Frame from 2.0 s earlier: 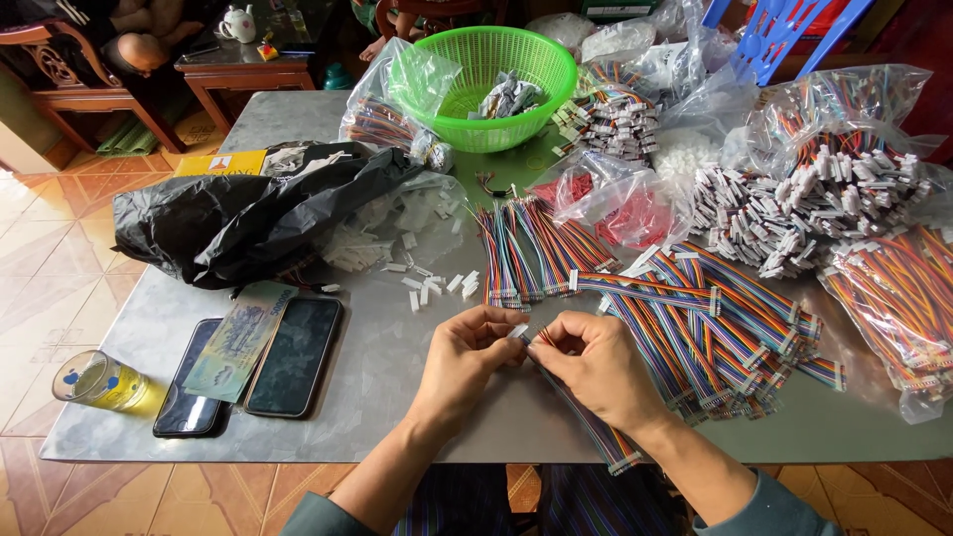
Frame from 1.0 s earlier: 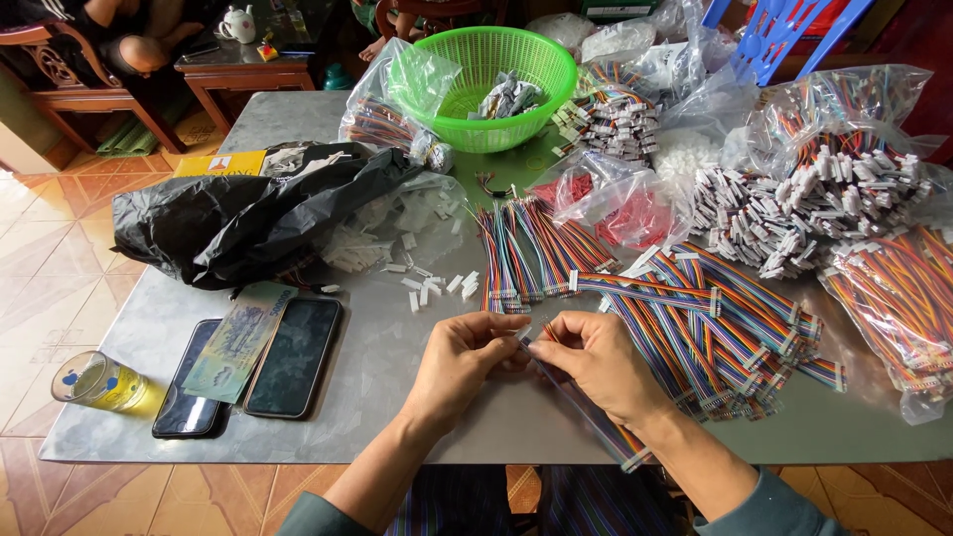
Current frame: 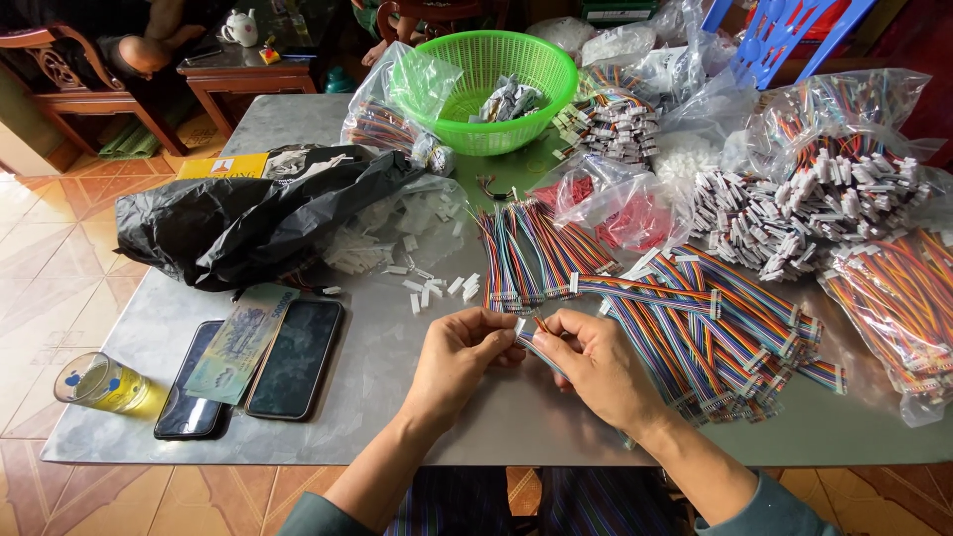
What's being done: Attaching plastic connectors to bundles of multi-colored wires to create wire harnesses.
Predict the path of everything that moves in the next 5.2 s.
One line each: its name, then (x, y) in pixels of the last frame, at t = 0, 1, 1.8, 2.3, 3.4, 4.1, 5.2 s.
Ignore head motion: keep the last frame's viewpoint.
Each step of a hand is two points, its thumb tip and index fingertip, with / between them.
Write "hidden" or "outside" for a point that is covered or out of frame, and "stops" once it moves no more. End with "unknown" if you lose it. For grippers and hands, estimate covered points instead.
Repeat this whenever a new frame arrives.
rainbow ribbon cable: (573, 380) (565, 380) (564, 379) (560, 379) (556, 306) (570, 395) (586, 399)
white plastic connector: (520, 326) (523, 323) (525, 321) (525, 320) (555, 228) (513, 329) (521, 338)
left hand: (513, 335)/(518, 323) (521, 322)/(528, 330) (514, 318)/(511, 342) (521, 320)/(514, 345) (559, 376)/(537, 390) (539, 337)/(516, 318) (528, 356)/(525, 326)
right hand: (534, 334)/(535, 356) (533, 335)/(529, 352) (531, 335)/(531, 348) (527, 341)/(527, 358) (558, 320)/(560, 320) (543, 335)/(551, 350) (544, 331)/(539, 338)

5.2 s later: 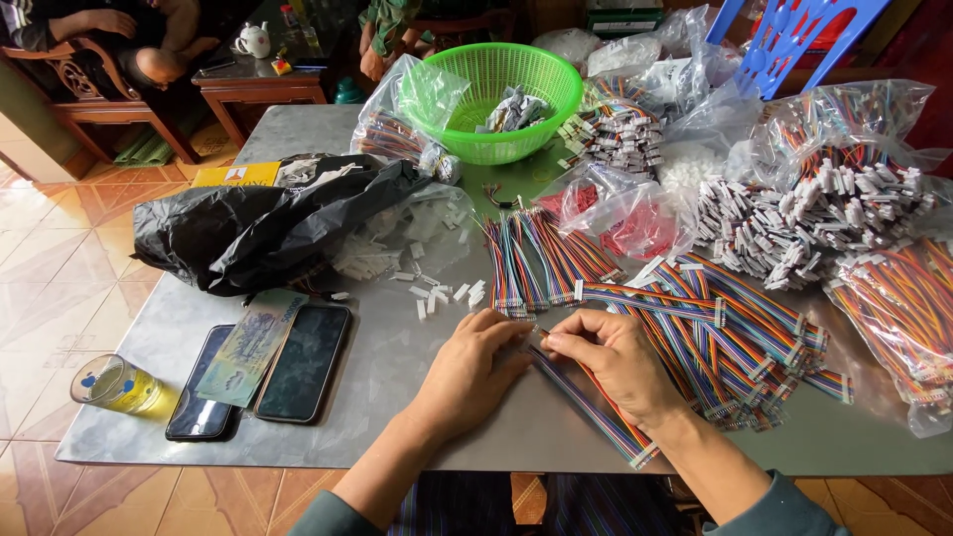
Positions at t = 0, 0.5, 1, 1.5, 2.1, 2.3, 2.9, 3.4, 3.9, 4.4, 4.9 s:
rainbow ribbon cable: (590, 405) (590, 389) (588, 398) (587, 403) (581, 404) (582, 404) (578, 398) (577, 399) (659, 316) hidden hidden
white plastic connector: (526, 344) (523, 326) (528, 328) (532, 331) (529, 331) (530, 331) (532, 335) (531, 338) (601, 285) hidden hidden
left hand: (533, 362)/(530, 332) (525, 331)/(524, 325) (522, 329)/(528, 321) (528, 332)/(533, 323) (525, 340)/(525, 326) (526, 341)/(528, 327) (529, 343)/(531, 330) (531, 343)/(532, 332) (496, 328)/(505, 313) (530, 344)/(511, 296) (549, 355)/(521, 298)
right hand: (548, 338)/(544, 344) (554, 337)/(554, 341) (549, 340)/(547, 348) (552, 342)/(552, 351) (545, 344)/(543, 350) (547, 340)/(545, 345) (547, 343)/(558, 360) (544, 344)/(555, 362) (609, 293)/(615, 278) (524, 282)/(535, 259) (540, 287)/(550, 272)

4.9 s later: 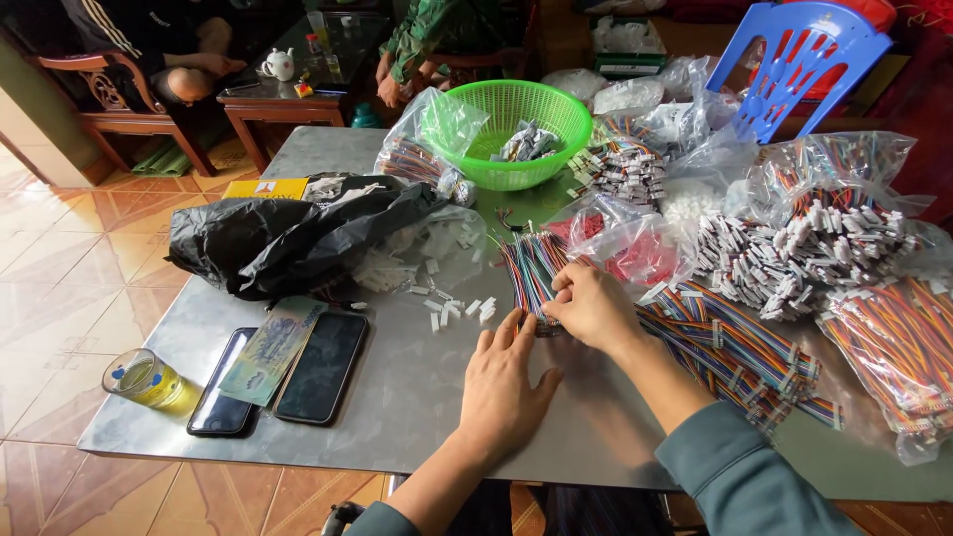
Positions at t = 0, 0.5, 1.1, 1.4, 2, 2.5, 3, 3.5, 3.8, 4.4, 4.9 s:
rainbow ribbon cable: (548, 277) (602, 253) (591, 307) (566, 303) (564, 303) (572, 318) (599, 355) (602, 404) (582, 424) (586, 410) (598, 405)
left hand: (558, 370)/(533, 315) (552, 367)/(534, 315) (562, 370)/(563, 368) (556, 360)/(550, 365) (554, 365)/(552, 372) (556, 380)/(551, 389) (583, 411)/(566, 422) (561, 367)/(562, 371) (551, 357)/(544, 367) (546, 349)/(536, 364) (496, 332)/(485, 312)
right hand: (549, 307)/(559, 293) (612, 256)/(591, 251) (574, 333)/(573, 358) (554, 355)/(555, 362) (555, 352)/(554, 351) (548, 359)/(543, 363) (577, 336)/(573, 333) (571, 347)/(570, 355) (542, 377)/(542, 383) (548, 362)/(544, 374) (552, 360)/(552, 368)

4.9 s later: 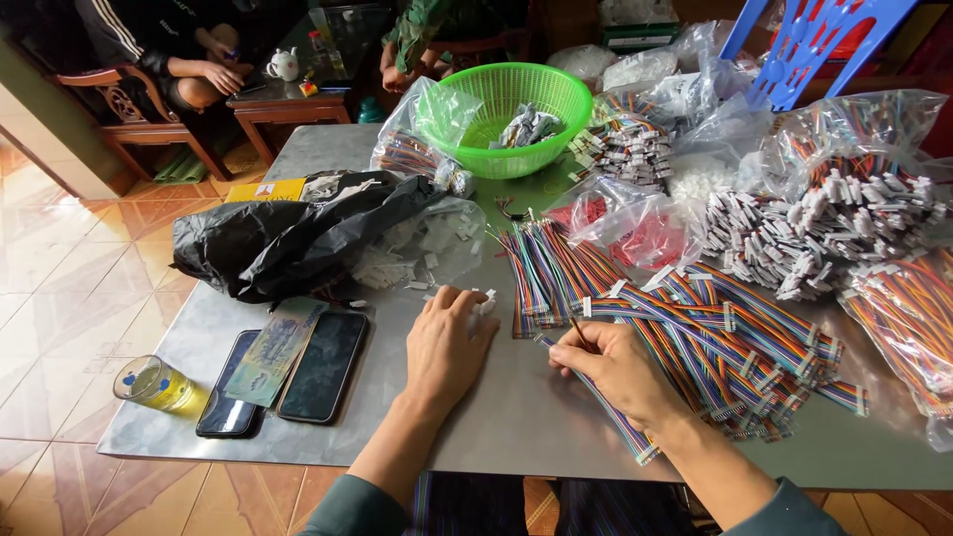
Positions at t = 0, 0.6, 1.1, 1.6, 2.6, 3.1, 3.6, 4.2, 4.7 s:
white plastic connector: hidden hidden (476, 312) (518, 322) (540, 333) (542, 340) stops
left hand: (493, 325)/(482, 305) (486, 327)/(486, 316) (480, 322)/(474, 309) (528, 328)/(528, 320) (532, 328)/(543, 321) (535, 345)/(544, 326) (531, 355)/(538, 334) stops
right hand: (550, 351)/(550, 359) (554, 353)/(555, 361) (556, 352)/(557, 359) (561, 347)/(563, 356) (556, 352)/(565, 364) (557, 355)/(564, 375) (560, 358)/(565, 374) (556, 354)/(553, 369) (552, 358)/(552, 368)

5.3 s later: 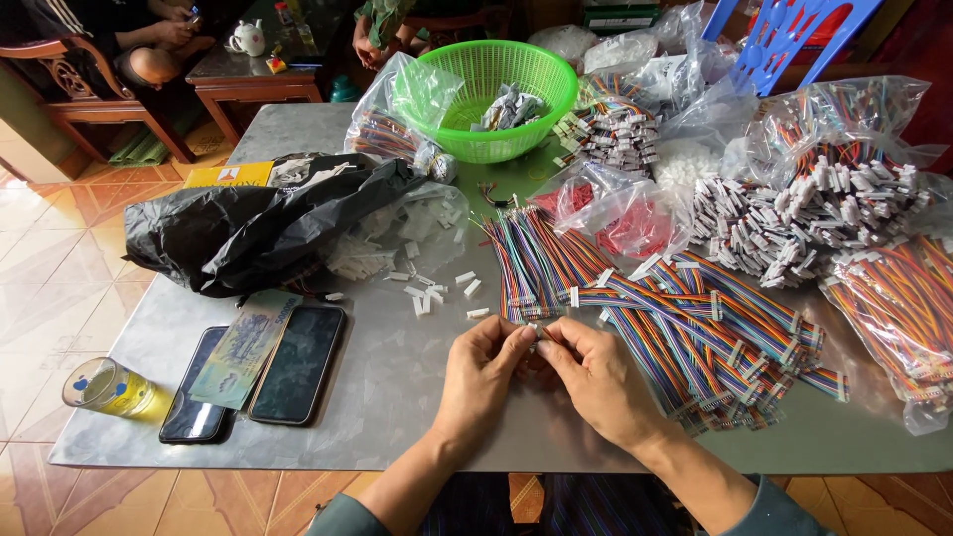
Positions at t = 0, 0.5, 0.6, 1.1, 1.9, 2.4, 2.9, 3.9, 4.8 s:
rainbow ribbon cable: (569, 383) (568, 379) (585, 366) (533, 301) (582, 364) (565, 419) (566, 412) (586, 391) (588, 407)
white plastic connector: (532, 328) (534, 325) (570, 285) (511, 218) (605, 278) (561, 315) (517, 353) (524, 323) (528, 331)
left hand: (531, 329)/(530, 349) (529, 324)/(524, 347) (528, 318)/(533, 344) (557, 352)/(543, 383) (593, 432)/(579, 450) (539, 339)/(530, 337) (536, 323)/(527, 336) (522, 327)/(523, 321) (523, 327)/(528, 324)
right hand: (539, 344)/(533, 356) (536, 338)/(526, 342) (569, 303)/(567, 311) (539, 343)/(537, 347) (584, 301)/(578, 300) (528, 358)/(531, 369) (535, 344)/(532, 352) (550, 326)/(547, 337) (544, 334)/(544, 345)

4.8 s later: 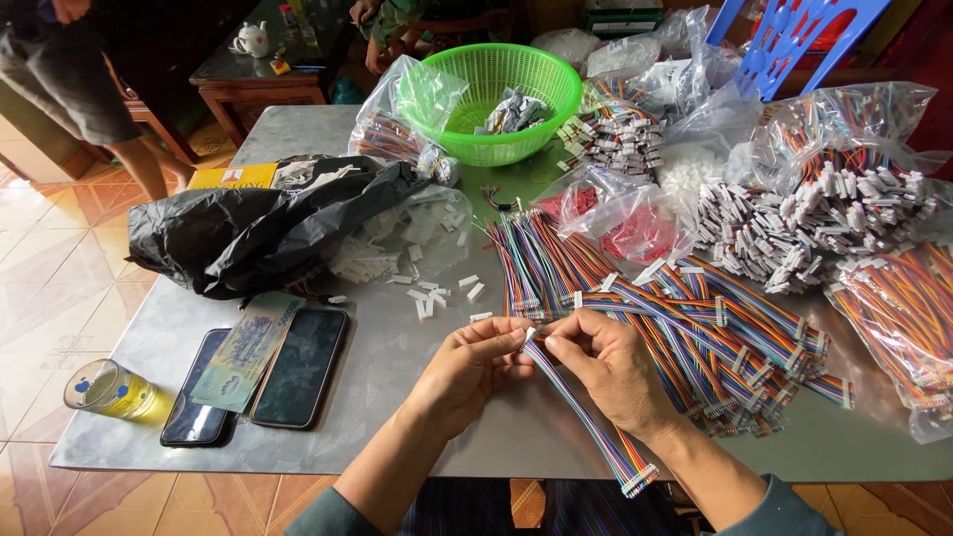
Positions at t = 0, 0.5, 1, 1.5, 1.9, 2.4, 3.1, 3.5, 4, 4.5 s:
rainbow ribbon cable: (591, 412) (592, 417) (591, 418) (593, 414) (591, 409) (587, 415) (568, 409) (544, 418) (541, 421) (558, 426)
right hand: (546, 339)/(546, 350) (554, 344)/(556, 356) (551, 342)/(562, 364) (546, 344)/(556, 364) (550, 343)/(545, 354) (551, 341)/(546, 356) (541, 345)/(540, 351) (537, 350)/(538, 363) (536, 353)/(540, 367) (538, 358)/(550, 371)

